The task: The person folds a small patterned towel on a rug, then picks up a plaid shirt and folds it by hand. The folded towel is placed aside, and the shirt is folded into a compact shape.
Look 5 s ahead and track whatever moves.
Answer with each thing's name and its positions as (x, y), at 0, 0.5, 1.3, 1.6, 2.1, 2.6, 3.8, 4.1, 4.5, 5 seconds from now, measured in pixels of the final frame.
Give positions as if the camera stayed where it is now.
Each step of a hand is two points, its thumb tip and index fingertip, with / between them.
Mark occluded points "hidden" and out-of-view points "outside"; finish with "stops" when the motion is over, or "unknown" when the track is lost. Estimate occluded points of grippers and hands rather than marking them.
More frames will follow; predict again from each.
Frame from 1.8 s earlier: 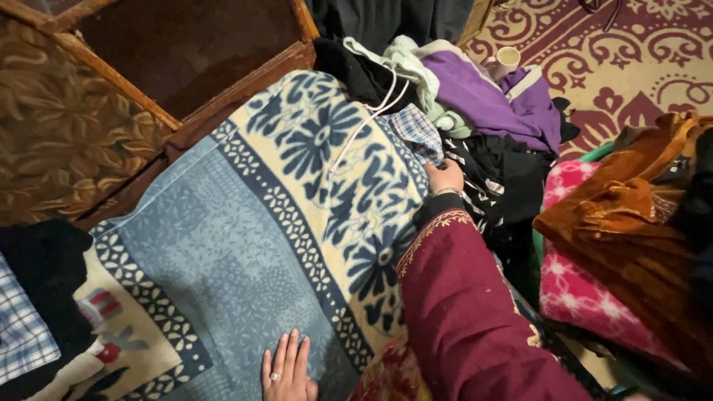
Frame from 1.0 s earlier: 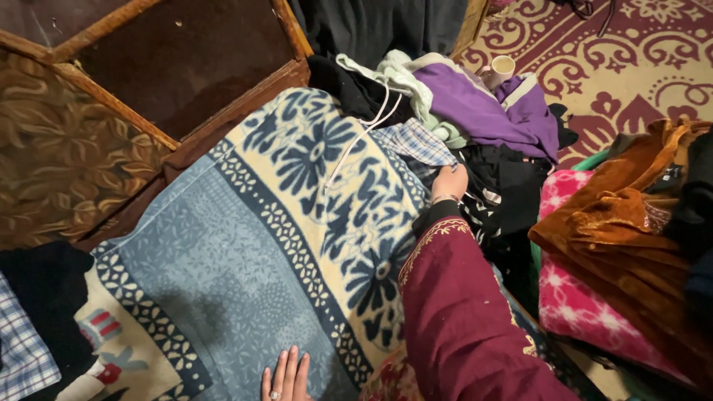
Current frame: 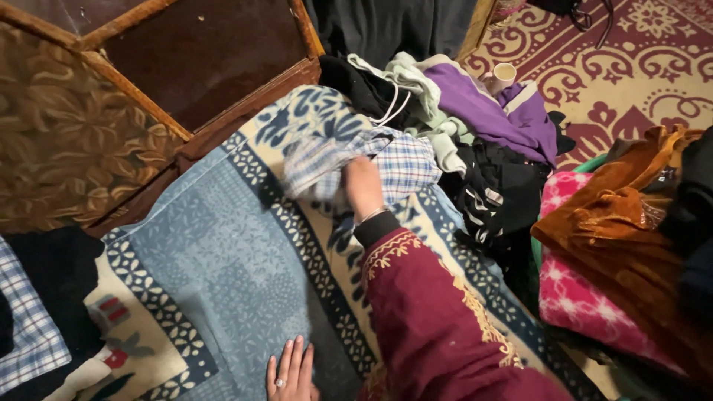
blue plaid shirt with white sleeves: (368, 164) (350, 187) (329, 193) (329, 202) (328, 199) (304, 204) (278, 306) (266, 325) (266, 319) (271, 308)
left hand: (303, 376)/(311, 345) (310, 377)/(311, 344) (310, 381)/(310, 346) (315, 384)/(311, 344) (312, 382)/(311, 344) (319, 379)/(314, 342) (265, 379)/(271, 370) outside/(239, 394) (241, 397)/(239, 382) (234, 391)/(239, 377)
right hand: (349, 167)/(349, 176) (418, 158)/(451, 152) (335, 176)/(328, 168) (331, 161)/(330, 158) (382, 166)/(375, 156) (264, 205)/(256, 191) outside/(233, 376) outside outside (290, 353)/(278, 322)

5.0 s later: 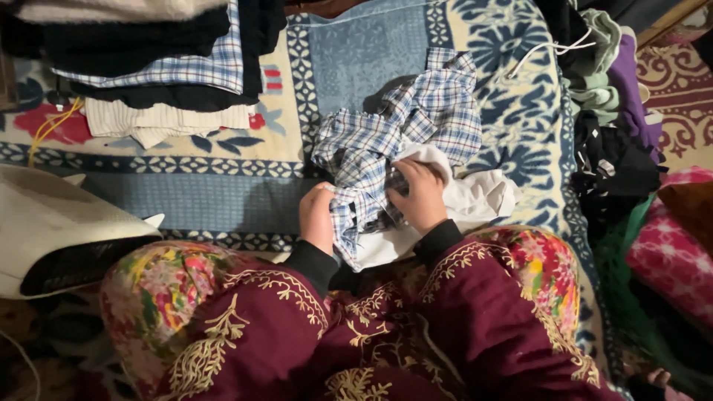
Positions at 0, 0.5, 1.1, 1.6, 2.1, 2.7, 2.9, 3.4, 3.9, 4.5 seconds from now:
blue plaid shirt with white sleeves: (396, 150) (385, 151) (392, 152) (394, 151) (397, 160) (392, 176) (379, 183) (370, 186) (376, 180) (365, 147)
left hand: (331, 199)/(337, 193) (298, 186)/(303, 183) (320, 192)/(324, 191) (342, 198)/(346, 192) (327, 194)/(320, 173) (361, 221)/(376, 221) (335, 198)/(341, 183) (333, 198)/(332, 196) (352, 202)/(350, 194) (345, 198)/(340, 191)
right hand: (390, 194)/(393, 165) (396, 180)/(398, 169) (382, 193)/(381, 176) (382, 191)/(390, 162) (355, 231)/(345, 231) (400, 192)/(401, 166) (410, 193)/(405, 190) (404, 201)/(403, 184) (384, 205)/(389, 200) (426, 171)/(445, 134)

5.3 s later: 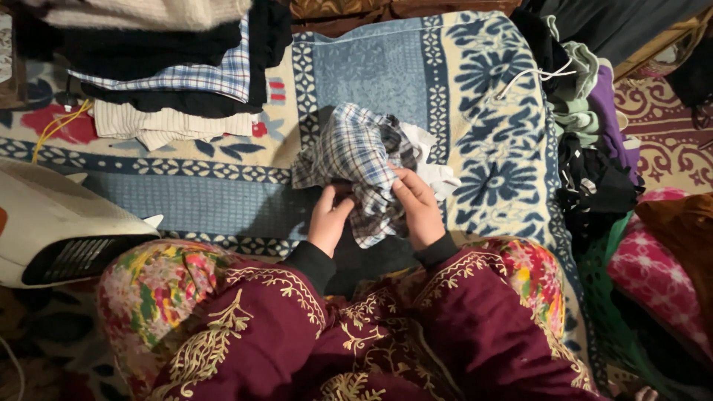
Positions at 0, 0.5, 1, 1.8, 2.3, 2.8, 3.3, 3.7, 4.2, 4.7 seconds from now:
blue plaid shirt with white sleeves: (368, 165) (366, 174) (367, 159) (373, 173) (369, 171) (366, 172) (366, 171) (369, 171) (368, 177) (369, 180)
left hand: (354, 199)/(351, 186) (340, 179)/(330, 168) (362, 194)/(364, 190) (351, 203)/(351, 202) (357, 187)/(358, 190) (352, 186)/(351, 198) (375, 210)/(369, 208) (359, 194)/(359, 188) (373, 220)/(361, 194) (358, 230)/(353, 227)
right hand: (396, 178)/(385, 178) (409, 169)/(400, 165) (346, 222)/(361, 175) (436, 163)/(425, 162) (409, 163)/(390, 168) (368, 199)/(358, 197) (367, 200)/(368, 197) (389, 188)/(383, 185) (410, 177)/(402, 179) (406, 162)/(388, 163)

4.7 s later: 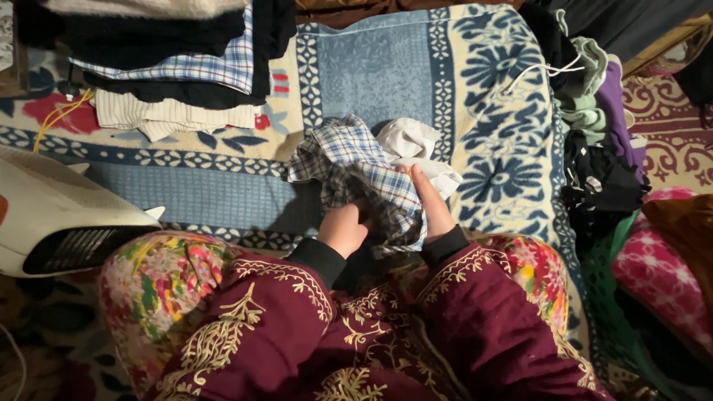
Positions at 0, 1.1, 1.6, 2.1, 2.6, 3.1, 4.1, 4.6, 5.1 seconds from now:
blue plaid shirt with white sleeves: (372, 176) (376, 178) (372, 174) (369, 172) (367, 167) (387, 173) (372, 173) stops
left hand: (361, 226)/(355, 223) (337, 193)/(340, 188) (327, 184)/(330, 175) (288, 186)/(285, 184) (383, 200)/(376, 177) (318, 167)/(317, 172) (289, 166)/(287, 168) (299, 174)/(292, 162) (365, 195)/(364, 187)
right hand: (410, 159)/(392, 159) (465, 172)/(480, 153) (374, 200)/(375, 189) (445, 166)/(445, 168) (430, 158)/(424, 151) (468, 157)/(465, 149) (426, 168)/(427, 157) (452, 157)/(448, 159) (431, 162)/(425, 166)

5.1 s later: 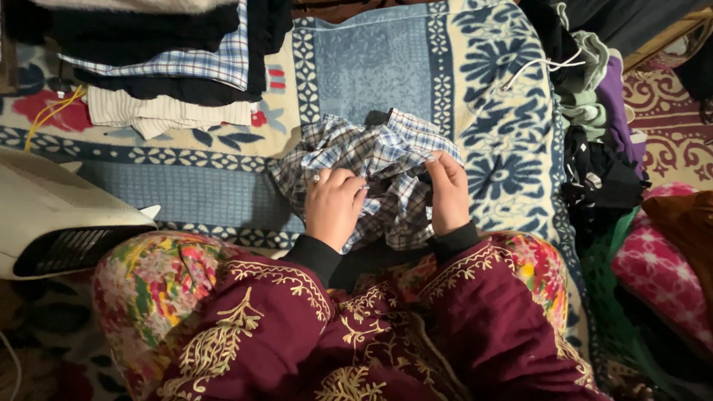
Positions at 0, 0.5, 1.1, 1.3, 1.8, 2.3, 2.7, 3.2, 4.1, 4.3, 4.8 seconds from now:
left hand: (363, 193)/(362, 185) (312, 159)/(310, 157) (330, 162)/(329, 149) (369, 185)/(370, 174) (334, 171)/(334, 169) (294, 154)/(293, 153) (326, 167)/(337, 157) (349, 192)/(355, 176) (283, 153)/(280, 148) (297, 161)/(300, 148) (350, 178)/(351, 186)
right hand: (430, 159)/(424, 163) (469, 151)/(465, 152) (378, 188)/(387, 165) (388, 187)/(391, 180) (411, 164)/(408, 159) (463, 152)/(459, 150) (436, 159)/(427, 146) (377, 194)/(383, 169) (461, 145)/(453, 137) (441, 162)/(443, 151) (376, 185)/(377, 155)

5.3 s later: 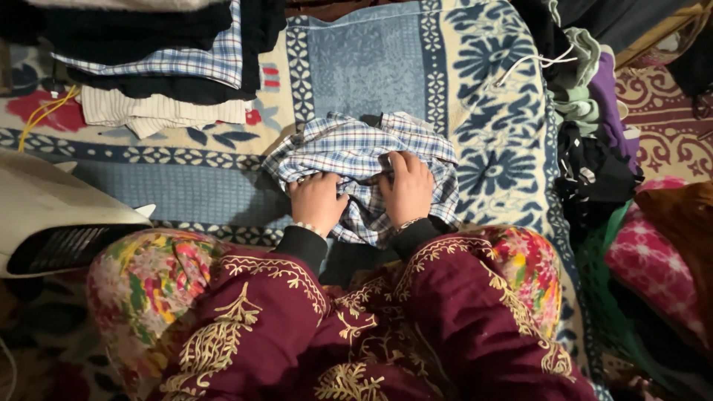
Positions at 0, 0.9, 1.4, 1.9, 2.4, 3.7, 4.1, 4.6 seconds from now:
left hand: (344, 196)/(336, 184) (364, 186)/(367, 177) (327, 167)/(340, 167) (338, 184)/(346, 196) (340, 171)/(330, 130) (362, 193)/(346, 199) (350, 171)/(348, 150) (340, 175)/(359, 164)
right hand: (381, 181)/(391, 157) (377, 179)/(377, 169) (420, 159)/(414, 155) (423, 155)/(429, 145) (395, 160)/(385, 156) (406, 154)/(410, 151) (441, 143)/(433, 138) (438, 140)/(430, 140)

